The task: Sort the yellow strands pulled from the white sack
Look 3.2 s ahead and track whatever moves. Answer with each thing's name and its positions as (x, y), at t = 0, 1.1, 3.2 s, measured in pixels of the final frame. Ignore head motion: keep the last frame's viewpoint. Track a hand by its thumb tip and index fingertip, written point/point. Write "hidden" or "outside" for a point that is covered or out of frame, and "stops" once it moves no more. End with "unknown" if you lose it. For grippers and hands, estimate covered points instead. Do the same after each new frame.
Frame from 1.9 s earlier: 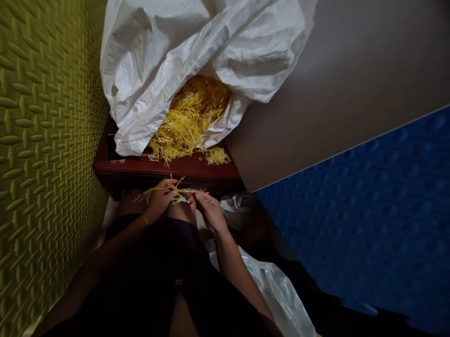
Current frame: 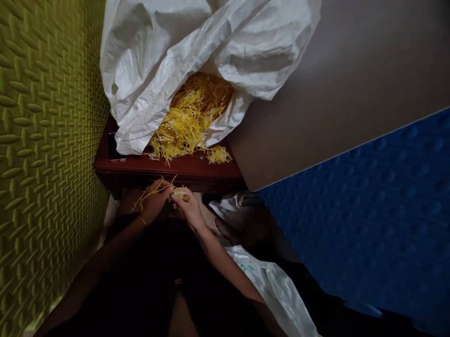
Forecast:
tangle of yellow strands: (160, 190) (147, 181) hidden
left hand: (171, 188)/(169, 188) (163, 179)/(158, 181) unknown
right hand: (172, 195)/(173, 193) (181, 212)/(179, 211) (206, 146)/(216, 139)

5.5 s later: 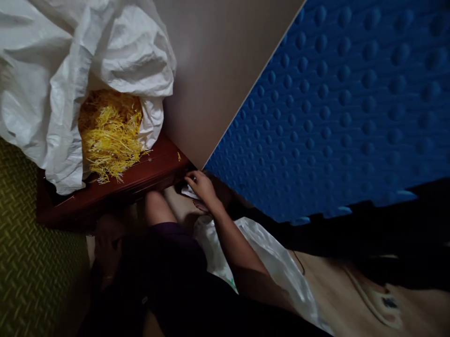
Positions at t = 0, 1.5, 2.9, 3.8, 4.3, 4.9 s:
bunch of white-tipped yellow strands: hidden hidden (115, 150) (121, 177) (120, 186) (125, 191)
left hand: (120, 239)/(113, 228) (124, 238)/(118, 228) (132, 225)/(136, 219) (116, 194)/(119, 189) (126, 192)/(121, 194) (127, 197)/(121, 197)
right hand: (188, 178)/(188, 176) (221, 217)/(220, 217) (109, 150)/(105, 141) (127, 185)/(127, 189) (127, 208)/(125, 210) (128, 189)/(130, 186)

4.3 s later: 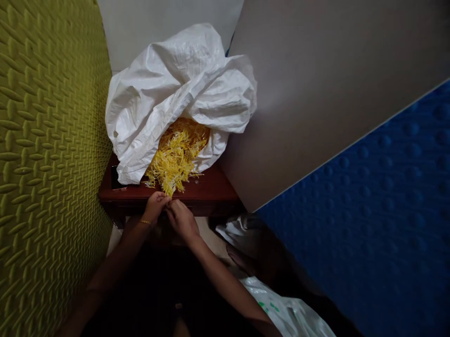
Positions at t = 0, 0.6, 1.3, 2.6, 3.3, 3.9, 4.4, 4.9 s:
bunch of white-tipped yellow strands: (169, 189) (171, 195) (178, 203) (191, 211) (174, 225) (180, 225) (180, 219) (179, 220)
left hand: (173, 197)/(167, 197) (172, 201)/(165, 200) (176, 194)/(174, 192) (156, 195)/(162, 197) (177, 210)/(181, 209) (178, 208)/(183, 210) (185, 221)/(187, 210) (167, 206)/(182, 208)
right hand: (169, 210)/(166, 211) (175, 194)/(176, 193) (179, 205)/(181, 204) (183, 220)/(181, 217) (185, 224)/(177, 215) (195, 218)/(193, 212) (195, 217)/(192, 210) (192, 216)/(191, 216)

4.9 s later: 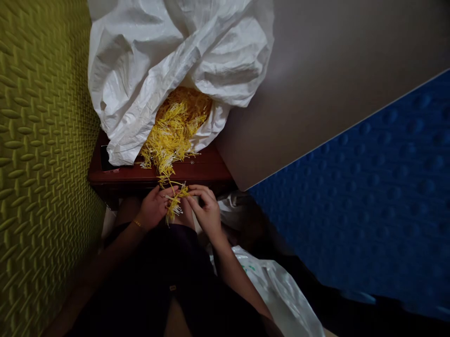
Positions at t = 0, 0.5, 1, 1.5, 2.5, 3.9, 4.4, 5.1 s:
bunch of white-tipped yellow strands: (176, 201) (177, 201) (179, 202) (176, 209) (174, 212) (178, 212) stops
small tuft of short yellow strands: hidden hidden hidden hidden (237, 185) (191, 193) stops
left hand: (163, 187)/(179, 189) (179, 198)/(183, 194) (180, 193)/(176, 196) (182, 195)/(178, 198) (183, 207)/(179, 204) (185, 205)/(183, 206) (184, 200)/(181, 203) (189, 204)/(186, 206)
right hand: (190, 197)/(188, 196) (194, 196)/(190, 196) (196, 200)/(192, 194) (186, 205)/(180, 196) (236, 187)/(236, 191) (194, 188)/(196, 191) (194, 196)/(193, 189) (198, 190)/(198, 192)

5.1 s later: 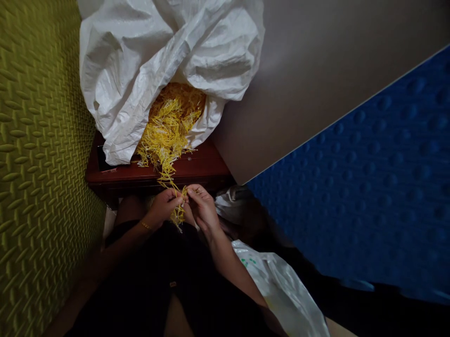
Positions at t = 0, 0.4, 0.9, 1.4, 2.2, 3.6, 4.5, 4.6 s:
bunch of white-tipped yellow strands: (178, 208) (171, 202) (172, 201) (180, 201) (182, 196) (183, 206) (181, 203) (180, 197)
small tuft of short yellow strands: (189, 192) (190, 192) hidden hidden hidden (207, 174) (183, 189) (178, 184)
left hand: (185, 201)/(182, 202) (177, 192)/(174, 193) (175, 188)/(173, 188) (177, 190)/(178, 193) (172, 187)/(169, 188) (178, 200)/(180, 204) (173, 195)/(175, 199) (170, 191)/(172, 195)
right hand: (194, 186)/(193, 187) (198, 188)/(196, 186) (179, 206)/(183, 199) (194, 195)/(193, 195) (188, 200)/(189, 199) (207, 176)/(203, 178) (183, 186)/(180, 189) (179, 182)/(175, 185)

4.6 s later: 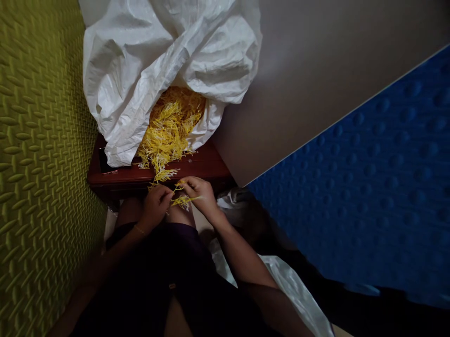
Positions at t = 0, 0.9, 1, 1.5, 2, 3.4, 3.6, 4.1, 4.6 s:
bunch of white-tipped yellow strands: (181, 199) (168, 187) (169, 186) (175, 190) (173, 189) (175, 191) (175, 192) (177, 197) (171, 193)
small tuft of short yellow strands: (179, 186) (198, 155) stops
left hand: (171, 193)/(173, 197) (163, 185)/(162, 188) (163, 186)/(163, 189) (173, 193)/(172, 194) (170, 191)/(170, 193) (170, 193)/(172, 195) (171, 192)/(172, 194) (174, 194)/(175, 198) (167, 191)/(169, 193)
right hand: (180, 185)/(176, 187) (202, 159)/(201, 152) (202, 156)/(201, 150) (178, 180)/(178, 178) (189, 175)/(185, 171) (190, 180)/(184, 176) (187, 184)/(180, 181) (187, 179)/(187, 181) (198, 179)/(195, 177)

